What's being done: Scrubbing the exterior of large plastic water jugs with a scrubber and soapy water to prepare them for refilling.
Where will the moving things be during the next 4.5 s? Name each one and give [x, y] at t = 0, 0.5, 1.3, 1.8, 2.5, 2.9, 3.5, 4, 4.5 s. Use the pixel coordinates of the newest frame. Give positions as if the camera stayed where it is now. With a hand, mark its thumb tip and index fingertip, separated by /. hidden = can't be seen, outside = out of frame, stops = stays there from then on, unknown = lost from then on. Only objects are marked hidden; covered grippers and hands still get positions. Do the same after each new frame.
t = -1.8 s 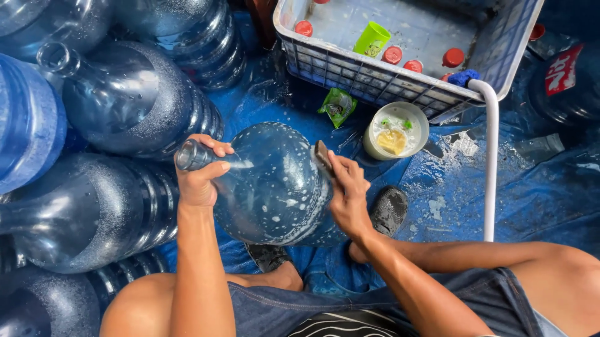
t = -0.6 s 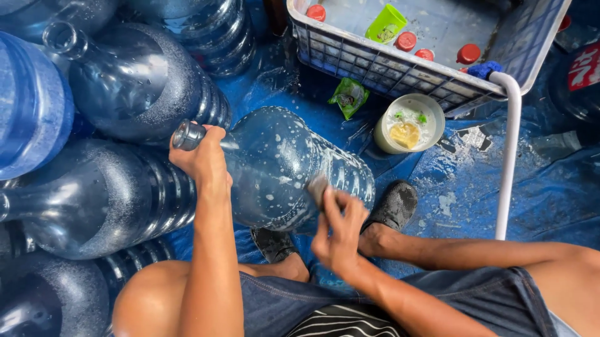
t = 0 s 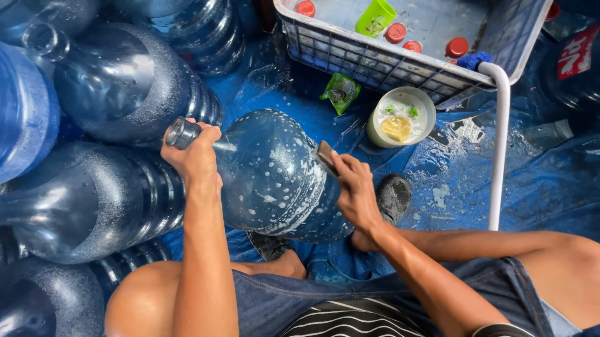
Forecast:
soapy blue water jug: [274, 174] [284, 173] [287, 166] [286, 169] [290, 168] [287, 167] [295, 167] [290, 168] [286, 172]
brown scrubber pad: [327, 158] [402, 121] [332, 184] [340, 165] [337, 180] [342, 173] [399, 120] [363, 127] [332, 140]
left hand: [220, 130]/[192, 120] [212, 130]/[180, 128] [198, 137]/[169, 141] [215, 126]/[188, 123] [214, 121]/[181, 124] [212, 118]/[172, 129] [225, 130]/[206, 126] [222, 144]/[196, 133] [226, 143]/[203, 133]
right hand: [343, 177]/[330, 152] [413, 152]/[399, 126] [322, 199]/[337, 171] [344, 184]/[343, 157] [350, 192]/[338, 175] [353, 188]/[342, 170] [400, 148]/[393, 125] [374, 142]/[372, 123] [337, 156]/[335, 137]

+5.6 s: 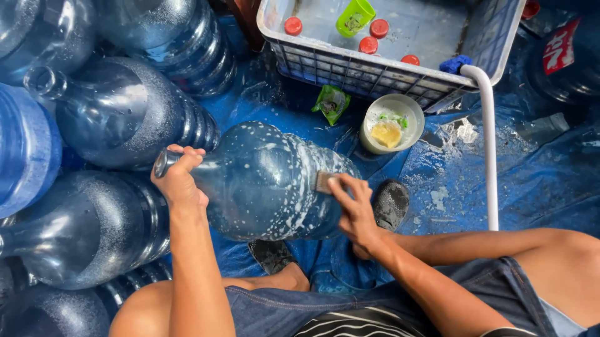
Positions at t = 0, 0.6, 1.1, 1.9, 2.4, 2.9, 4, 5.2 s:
soapy blue water jug: [274, 182] [279, 188] [279, 184] [283, 196] [275, 187] [281, 171] [281, 174] [279, 189]
brown scrubber pad: [327, 183] [312, 183] [321, 198] [326, 159] [336, 167] [323, 166] [328, 156] [331, 164]
left hand: [204, 160]/[183, 152] [199, 153]/[178, 157] [190, 160]/[170, 165] [221, 160]/[202, 157] [203, 153]/[183, 157] [207, 150]/[193, 146] [204, 157]/[185, 161] [210, 150]/[173, 163]
right hand: [345, 192]/[326, 172] [340, 201]/[317, 178] [329, 225]/[320, 192] [329, 169]/[330, 156] [341, 189]/[335, 164] [341, 183]/[325, 164] [333, 172]/[329, 149] [339, 186]/[333, 165]

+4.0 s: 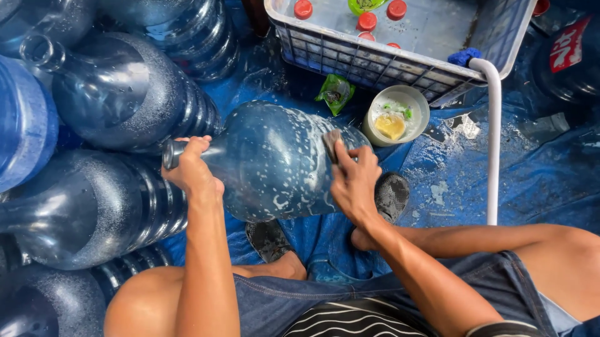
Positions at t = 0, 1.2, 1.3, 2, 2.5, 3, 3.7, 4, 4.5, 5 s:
soapy blue water jug: [285, 162] [282, 177] [290, 174] [287, 159] [293, 160] [292, 166] [291, 184] [291, 192] [298, 180] [297, 176]
brown scrubber pad: [334, 146] [337, 154] [320, 180] [336, 156] [322, 173] [348, 156] [328, 139] [341, 193] [331, 204] [327, 206]
left hand: [208, 140]/[189, 144] [213, 134]/[175, 145] [207, 134]/[182, 138] [205, 131]/[192, 131] [217, 139]/[199, 133] [222, 143]/[204, 137] [235, 157]/[219, 145] [221, 154]/[206, 151] [205, 159]/[194, 169] [207, 153]/[186, 176]
right hand: [337, 163]/[335, 139] [343, 177]/[339, 155] [339, 195]/[327, 175] [344, 182]/[334, 155] [343, 190]/[330, 168] [358, 175]/[352, 150] [333, 145]/[331, 139] [331, 204]/[342, 184] [320, 215]/[333, 190] [313, 218]/[326, 197]

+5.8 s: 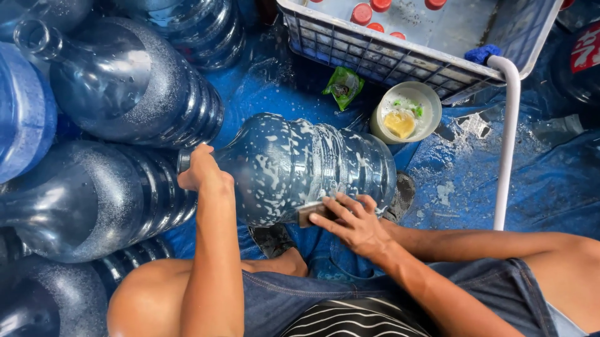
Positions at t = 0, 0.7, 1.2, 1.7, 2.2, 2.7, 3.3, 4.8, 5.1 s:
soapy blue water jug: [300, 170] [302, 172] [301, 178] [306, 181] [304, 170] [292, 161] [292, 162] [296, 177] [295, 173]
brown scrubber pad: [314, 214] [336, 136] [355, 148] [322, 162] [405, 106] [354, 157] [353, 176] [354, 180] [364, 150]
left hand: [210, 145]/[194, 164] [217, 147]/[197, 166] [222, 145]/[198, 164] [225, 144]/[195, 162] [223, 141]/[194, 150] [200, 135]/[183, 167] [199, 142]/[184, 165] [205, 132]/[187, 156] [217, 140]/[195, 135]
right hand: [340, 216]/[316, 210] [335, 142]/[339, 130] [359, 173]/[355, 148] [347, 174]/[327, 153] [407, 122]/[406, 104] [346, 172]/[352, 150] [346, 186]/[353, 166] [348, 196]/[352, 170] [357, 162]/[364, 147]

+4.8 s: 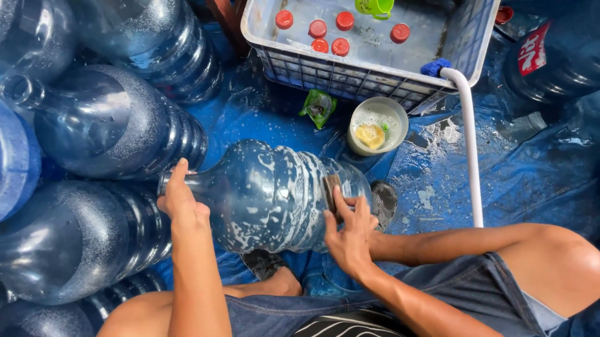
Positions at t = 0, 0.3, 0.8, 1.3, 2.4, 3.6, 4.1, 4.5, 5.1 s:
soapy blue water jug: [279, 197] [276, 192] [273, 186] [269, 194] [276, 205] [273, 179] [268, 183] stops
brown scrubber pad: [334, 195] [341, 165] [327, 148] [325, 176] [328, 171] [340, 186] [314, 160] [316, 170] [347, 175]
left hand: [186, 162]/[170, 186] [196, 169]/[175, 165] [197, 166]/[171, 160] [190, 163]/[164, 166] [209, 180]/[186, 168] [193, 160]/[163, 159] [184, 163]/[161, 169] [186, 162]/[162, 169] [179, 168]/[158, 193]
right hand: [329, 210]/[331, 185] [335, 177]/[341, 162] [331, 161]/[330, 149] [341, 194]/[329, 171] [332, 180]/[332, 169] [333, 205]/[341, 181] [327, 182]/[317, 161] [337, 185]/[322, 165] [340, 196]/[344, 174]

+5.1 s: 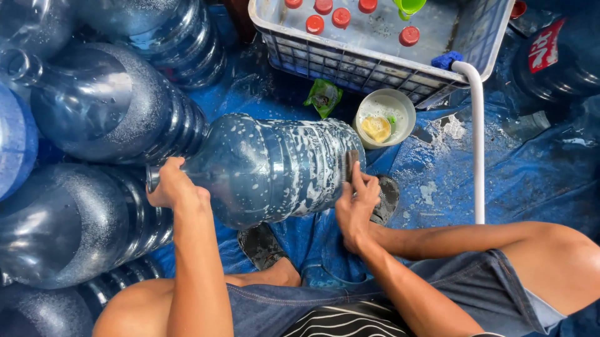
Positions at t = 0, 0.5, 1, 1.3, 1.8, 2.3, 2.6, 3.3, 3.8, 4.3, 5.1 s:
soapy blue water jug: [272, 170] [275, 172] [273, 180] [285, 169] [287, 180] [281, 173] [271, 172] [269, 185] [271, 188] [304, 195] [329, 196]
brown scrubber pad: [352, 165] [305, 131] [334, 149] [308, 166] [313, 134] [394, 109] [386, 117] [351, 161] [352, 189] [366, 172] [406, 125]
left hand: [181, 153]/[159, 178] [184, 152]/[162, 166] [202, 148]/[178, 149] [197, 147]/[175, 148] [212, 155]/[187, 153] [209, 185]/[176, 163] [175, 147]/[142, 152] [183, 162]/[155, 170] [183, 168]/[158, 168] [157, 187]/[147, 173] [227, 159]/[248, 155]
right hand: [345, 186]/[349, 164] [307, 140]/[309, 125] [339, 162]/[337, 144] [294, 191]/[307, 164] [325, 146]/[320, 132] [399, 124]/[395, 113] [396, 120]/[396, 119] [346, 174]/[348, 160] [348, 202]/[352, 182] [401, 153]/[397, 138] [425, 141]/[425, 115]

